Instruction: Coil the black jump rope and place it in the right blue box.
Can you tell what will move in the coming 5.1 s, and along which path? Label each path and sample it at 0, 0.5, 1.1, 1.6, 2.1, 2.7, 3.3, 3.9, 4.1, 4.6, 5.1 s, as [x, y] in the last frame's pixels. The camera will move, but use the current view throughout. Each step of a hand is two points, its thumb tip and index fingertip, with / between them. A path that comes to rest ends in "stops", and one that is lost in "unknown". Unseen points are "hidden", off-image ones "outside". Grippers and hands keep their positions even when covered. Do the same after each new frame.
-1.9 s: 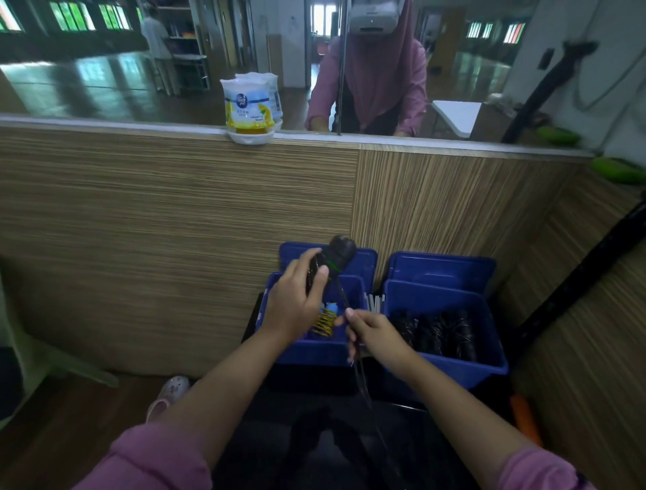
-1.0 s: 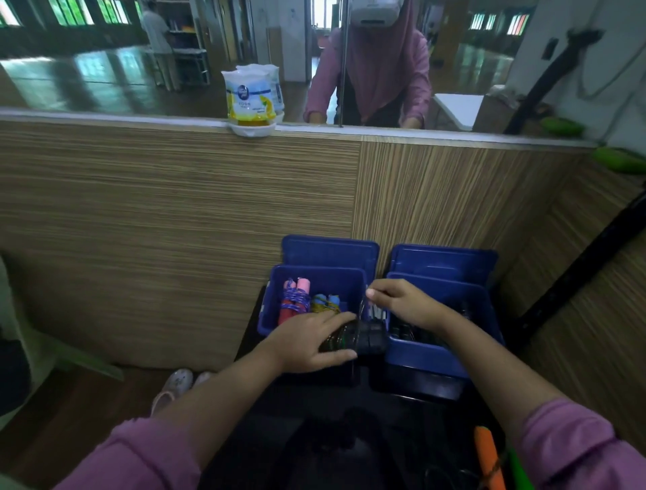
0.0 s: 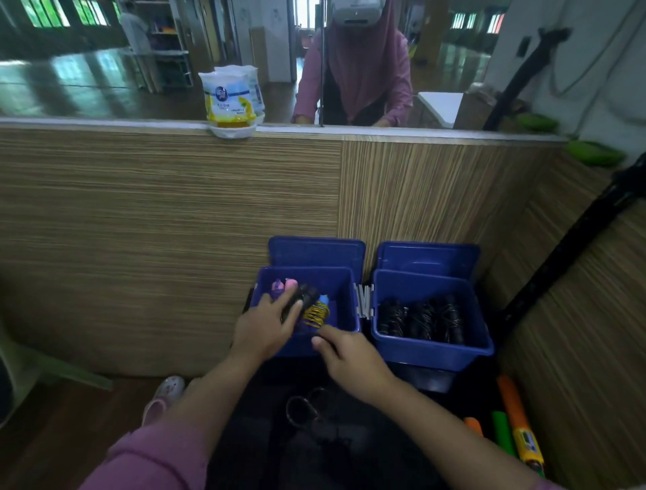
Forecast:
black jump rope with green-marked handles: [298, 303] [336, 353] [294, 276] [315, 347] [328, 361] [297, 299] [277, 318] [314, 364] [316, 379] [291, 311] [298, 346]
left hand: [301, 303]/[294, 279] [343, 368]/[344, 313] [306, 278]/[285, 261] [317, 353]/[319, 324] [336, 378]/[339, 331] [303, 298]/[294, 280] [284, 319]/[272, 295] [321, 379]/[320, 345] [324, 391]/[329, 355] [298, 315]/[284, 289] [305, 337]/[301, 308]
right hand: [314, 337]/[319, 347] [346, 320]/[343, 326] [313, 352]/[310, 362] [330, 329]/[326, 331] [337, 331]/[352, 335] [333, 343]/[326, 335] [318, 343]/[313, 352] [345, 317]/[332, 312] [340, 340]/[321, 341] [315, 356]/[313, 366] [307, 338]/[306, 336]

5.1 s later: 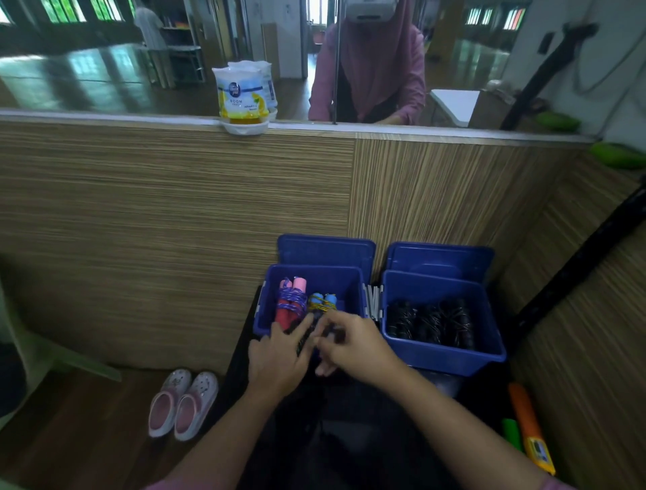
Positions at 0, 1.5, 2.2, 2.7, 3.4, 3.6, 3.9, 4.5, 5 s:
black jump rope with green-marked handles: [307, 347] [335, 339] [332, 314] [342, 327] [351, 316] [367, 313] [406, 308] [417, 300] [417, 307]
left hand: [314, 338]/[310, 308] [337, 351]/[323, 309] [327, 316]/[325, 293] [328, 333]/[341, 304] [334, 325]/[331, 320] [356, 321]/[351, 317] [395, 317]/[390, 306] [416, 294]/[398, 290] [411, 307]/[401, 285]
right hand: [316, 339]/[316, 337] [350, 317]/[352, 329] [360, 311]/[352, 308] [368, 311]/[365, 298] [367, 312]/[342, 312] [371, 307]/[358, 307] [404, 304]/[401, 305] [417, 293]/[412, 290] [419, 298]/[414, 297]

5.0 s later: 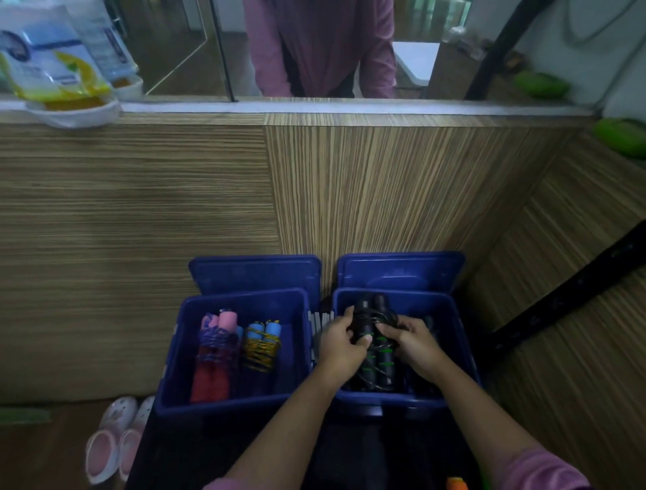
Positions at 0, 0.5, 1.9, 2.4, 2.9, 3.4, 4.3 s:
black jump rope with green-marked handles: [376, 340] [367, 349] [383, 349] [387, 349] [384, 343] stops
left hand: [368, 341]/[356, 310] [343, 336]/[339, 315] [359, 370]/[352, 349] [362, 376]/[359, 364] [376, 369]/[378, 367] [381, 370]/[382, 361] [375, 370]/[379, 356]
right hand: [377, 327]/[371, 326] [365, 330]/[366, 326] [402, 344]/[411, 324] [407, 382]/[409, 358] [391, 374]/[393, 353] [385, 380]/[396, 353] [407, 375]/[399, 357]

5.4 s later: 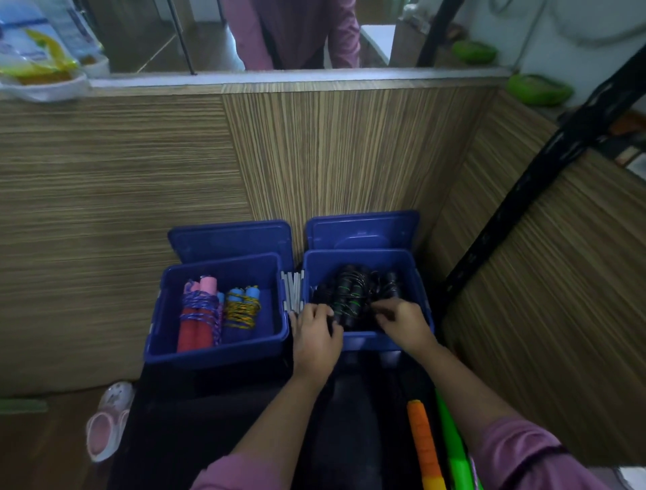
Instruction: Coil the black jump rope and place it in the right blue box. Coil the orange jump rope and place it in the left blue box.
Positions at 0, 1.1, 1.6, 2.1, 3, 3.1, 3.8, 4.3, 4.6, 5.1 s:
orange-handled jump rope with pink cord: [425, 448] [415, 416] [316, 423] [310, 424] [300, 440] [298, 437] [281, 345] [205, 285] [165, 309] [259, 389]
left hand: [334, 323]/[331, 319] [405, 435]/[389, 392] [304, 437]/[287, 405] [301, 435]/[280, 395] [295, 462]/[306, 409] [295, 458]/[303, 408] [287, 368]/[304, 337] [211, 275]/[195, 246] [182, 308]/[185, 280] [249, 449]/[244, 353]
right hand: [381, 316]/[374, 306] [442, 422]/[448, 398] [333, 446]/[335, 424] [332, 485]/[324, 410] [342, 460]/[339, 458] [340, 454]/[339, 464] [308, 284]/[306, 294] [237, 358]/[237, 382] [263, 356]/[275, 373] [285, 280]/[290, 297]

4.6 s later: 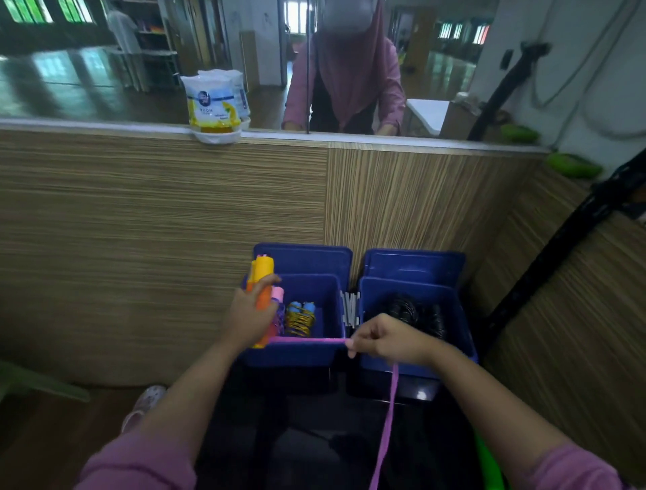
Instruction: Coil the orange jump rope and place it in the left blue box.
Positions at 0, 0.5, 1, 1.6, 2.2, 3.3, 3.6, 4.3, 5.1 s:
orange-handled jump rope with pink cord: [262, 299] [334, 371] [272, 280] [325, 359] [284, 281] [273, 290] [299, 351] [283, 297] [319, 395]
left hand: [276, 300]/[284, 277] [337, 404]/[340, 329] [270, 272]/[259, 266] [323, 364]/[324, 327] [292, 288]/[280, 259] [282, 289]/[265, 266] [309, 353]/[307, 320] [296, 302]/[277, 271] [328, 412]/[331, 355]
right hand: [344, 341]/[351, 358] [366, 285]/[369, 299] [313, 347]/[318, 363] [332, 335]/[336, 334] [319, 343]/[317, 360] [312, 362]/[316, 378] [315, 345]/[317, 348] [327, 362]/[330, 371] [332, 353]/[335, 349]

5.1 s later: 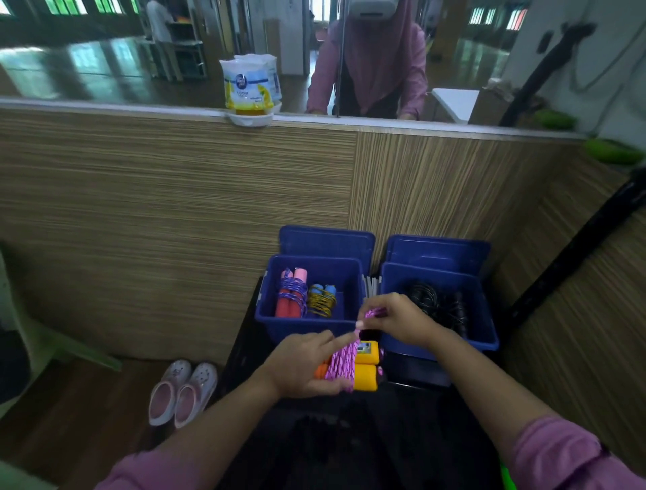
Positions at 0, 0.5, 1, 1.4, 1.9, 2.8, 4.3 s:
orange-handled jump rope with pink cord: [343, 365] [343, 363] [341, 343] [332, 319] [335, 326] [336, 308] [319, 288]
left hand: [352, 380]/[356, 329] [349, 380]/[346, 334] [347, 348]/[353, 309] [342, 324]/[328, 288] [336, 333]/[322, 302] [325, 299]/[332, 305] [328, 314]/[322, 299]
right hand: [356, 327]/[360, 325] [363, 338]/[357, 335] [367, 317]/[364, 318] [364, 310]/[361, 317] [349, 319]/[354, 317] [331, 304]/[338, 294] [342, 294]/[348, 283]

